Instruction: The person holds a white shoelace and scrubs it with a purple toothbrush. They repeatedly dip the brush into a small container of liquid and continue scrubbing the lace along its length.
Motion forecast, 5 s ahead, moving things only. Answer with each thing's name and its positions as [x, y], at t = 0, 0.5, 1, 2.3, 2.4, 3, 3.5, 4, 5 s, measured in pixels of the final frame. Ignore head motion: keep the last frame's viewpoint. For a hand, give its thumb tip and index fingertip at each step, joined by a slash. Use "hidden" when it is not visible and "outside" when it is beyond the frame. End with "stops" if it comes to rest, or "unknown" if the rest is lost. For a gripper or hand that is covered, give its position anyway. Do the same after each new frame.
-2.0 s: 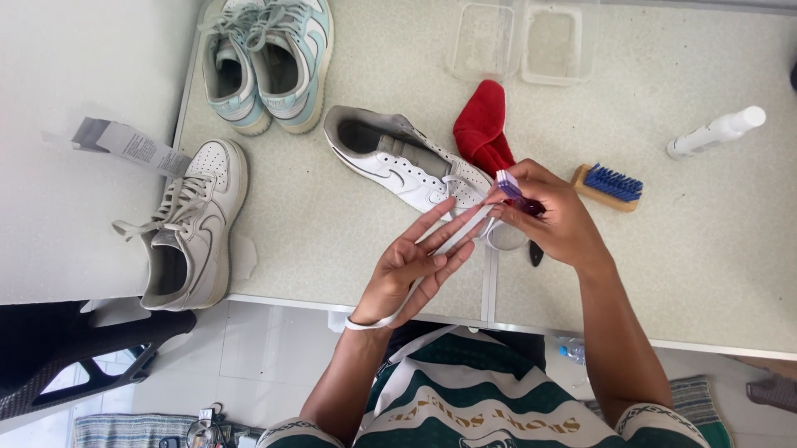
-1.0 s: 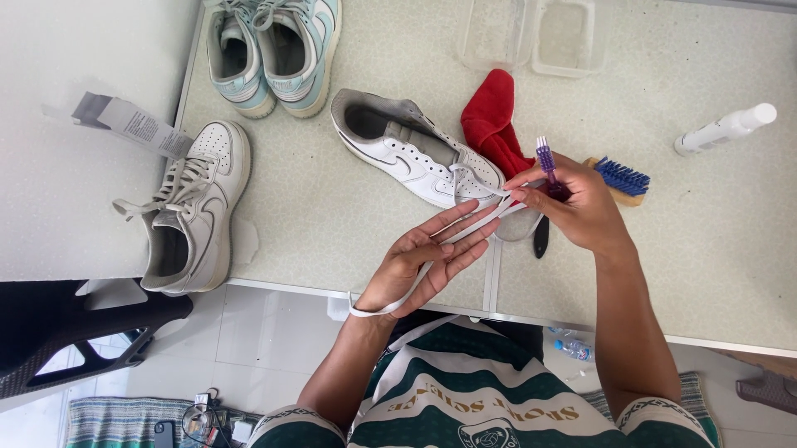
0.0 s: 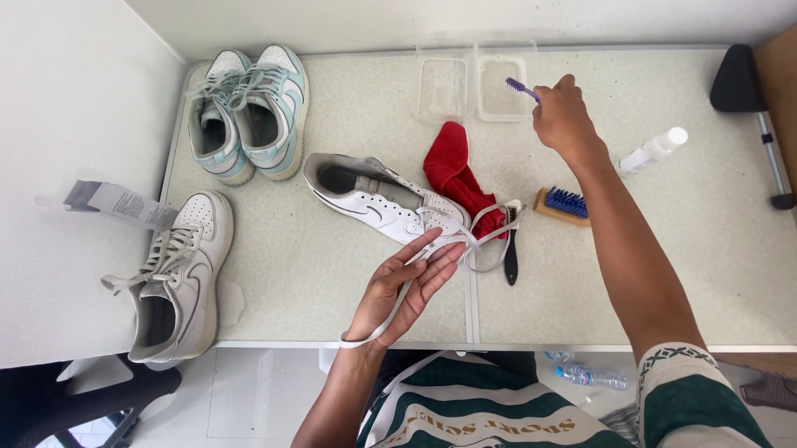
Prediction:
purple toothbrush: [533, 95] [519, 100] [519, 115] [496, 188] [487, 209] [498, 241] [489, 217] [480, 214] [478, 236]
white shoelace: [430, 249] [427, 240] [421, 241] [424, 247] [417, 254] [430, 275] [429, 261] stops
left hand: [427, 266]/[440, 230] [422, 257]/[439, 228] [412, 255]/[428, 229] [417, 262]/[425, 214] [411, 269]/[424, 219] [422, 295]/[437, 243] [420, 279]/[442, 239] [417, 276]/[439, 234] [418, 274]/[436, 229]
right hand: [542, 107]/[537, 110] [526, 110]/[521, 104] [525, 130]/[521, 112] [505, 191]/[491, 179] [491, 214]/[479, 201] [461, 253]/[461, 254] [466, 236]/[463, 233] [464, 232]/[461, 229] [474, 230]/[469, 224]

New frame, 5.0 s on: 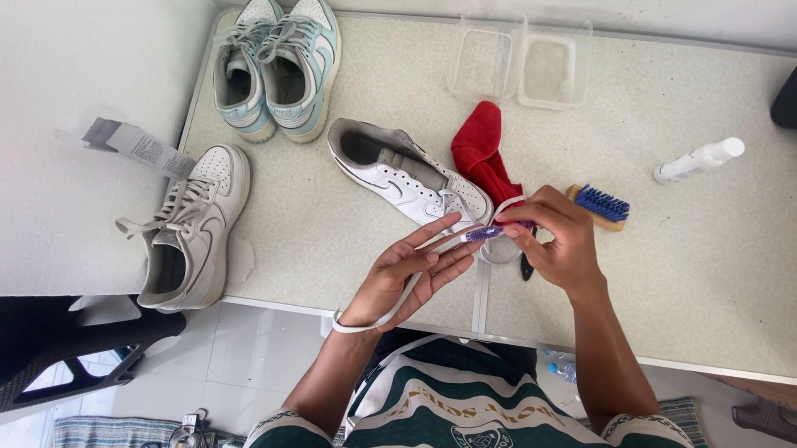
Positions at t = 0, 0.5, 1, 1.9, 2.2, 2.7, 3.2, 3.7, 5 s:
purple toothbrush: [503, 229] [500, 232] [496, 231] [523, 219] [514, 227] [521, 218] [501, 230] [488, 242] [501, 229]
right hand: [501, 222]/[495, 214] [490, 232]/[498, 228] [488, 232]/[502, 226] [509, 223]/[527, 219] [503, 227]/[521, 224] [506, 223]/[522, 219] [492, 231]/[508, 225] [487, 238]/[503, 232] [495, 226]/[510, 223]

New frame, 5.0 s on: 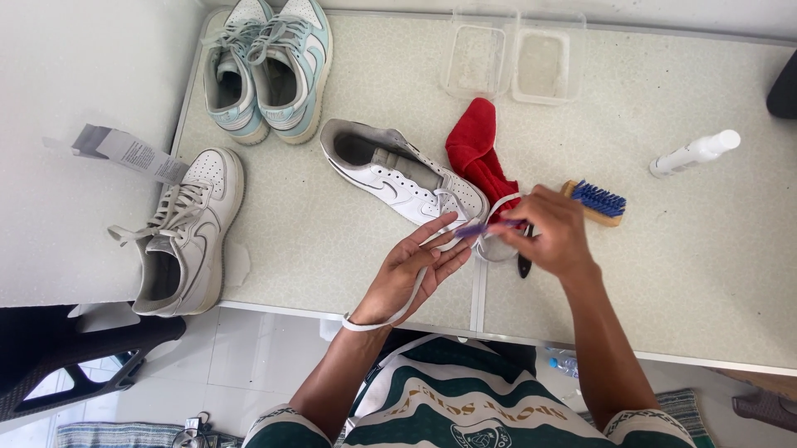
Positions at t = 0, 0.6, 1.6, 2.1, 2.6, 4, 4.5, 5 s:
purple toothbrush: [497, 227] [488, 228] [484, 240] [483, 234] [483, 235] [507, 209] [509, 221] [507, 228]
right hand: [490, 224]/[506, 220] [479, 228]/[473, 218] [481, 238]/[494, 231] [484, 234]/[500, 219] [489, 234]/[505, 220] [496, 217]/[505, 198] [493, 223]/[487, 214] [509, 234]/[494, 212]

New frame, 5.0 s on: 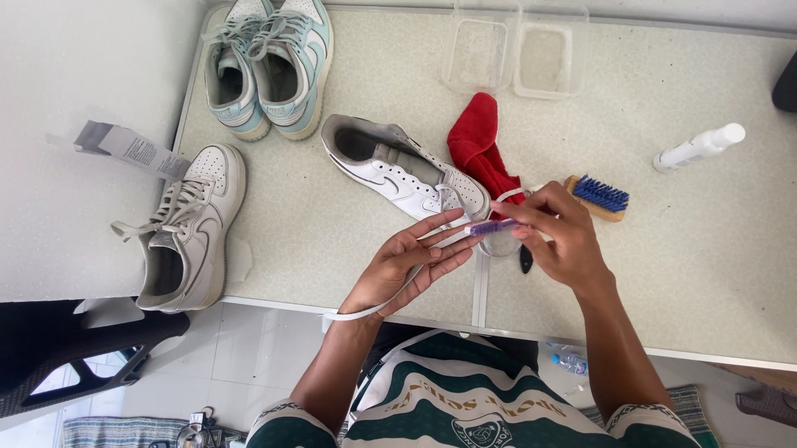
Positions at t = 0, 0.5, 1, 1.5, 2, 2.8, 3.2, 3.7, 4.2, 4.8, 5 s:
purple toothbrush: [509, 224] [500, 223] [485, 231] [481, 223] [479, 226] [479, 227] [500, 211] [503, 208] [498, 212] [489, 223] [501, 218]
right hand: [511, 230]/[496, 208] [493, 231]/[483, 216] [476, 236]/[469, 221] [475, 226]/[468, 214] [471, 228]/[465, 216] [473, 228]/[467, 215] [485, 219]/[480, 205] [486, 219]/[480, 205] [484, 223]/[478, 209] [482, 221]/[480, 217] [493, 214]/[490, 210]

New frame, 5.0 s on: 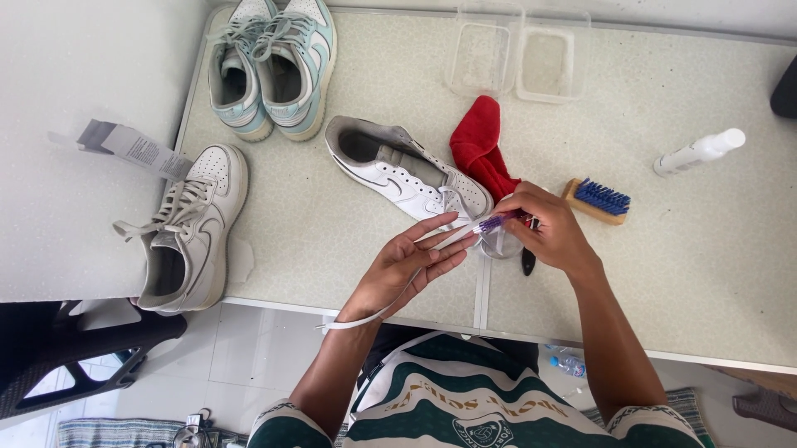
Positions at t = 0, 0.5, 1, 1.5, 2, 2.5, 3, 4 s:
purple toothbrush: [504, 220] [515, 225] [499, 230] [493, 226] [490, 228] [497, 229] [510, 220] [491, 224]
right hand: [497, 217]/[493, 212] [509, 229]/[500, 206] [473, 228]/[484, 208] [467, 227]/[478, 207] [470, 230]/[482, 204] [474, 230]/[487, 200] [488, 215]/[503, 191] [476, 231]/[469, 217]

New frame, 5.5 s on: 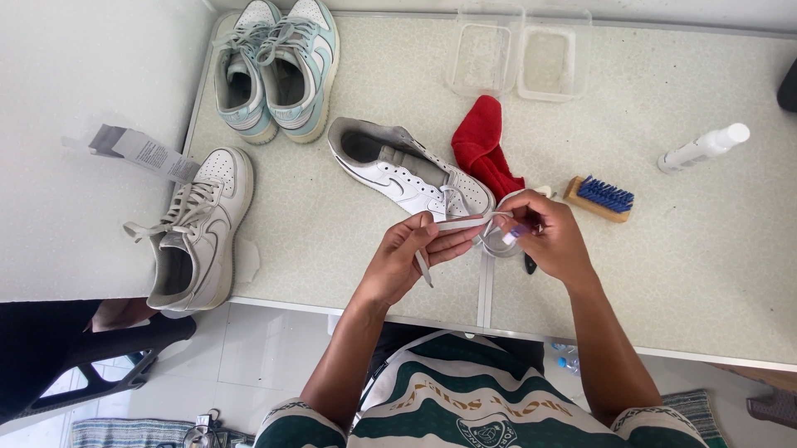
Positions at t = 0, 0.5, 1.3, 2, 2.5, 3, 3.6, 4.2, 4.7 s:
purple toothbrush: [522, 229] [498, 220] [505, 241] [517, 251] [507, 224] [519, 209] [492, 223] [509, 196] [503, 187]
white shoelace: [457, 224] [451, 223] [467, 227] [472, 245] [457, 232] [457, 231] [452, 233] [455, 228] [452, 221]
left hand: [437, 225]/[429, 241] [439, 221]/[441, 239] [475, 282]/[487, 290] [455, 238]/[464, 261] [408, 226]/[469, 219] [440, 227]/[466, 208] [437, 227]/[455, 203] [431, 226]/[465, 217] [418, 219]/[457, 209]
right hand: [494, 219]/[496, 206] [499, 216]/[488, 198] [476, 230]/[476, 221] [495, 237]/[486, 225] [490, 223]/[482, 209] [496, 219]/[483, 196] [472, 240]/[459, 214] [484, 215]/[478, 208] [498, 198]/[491, 191]

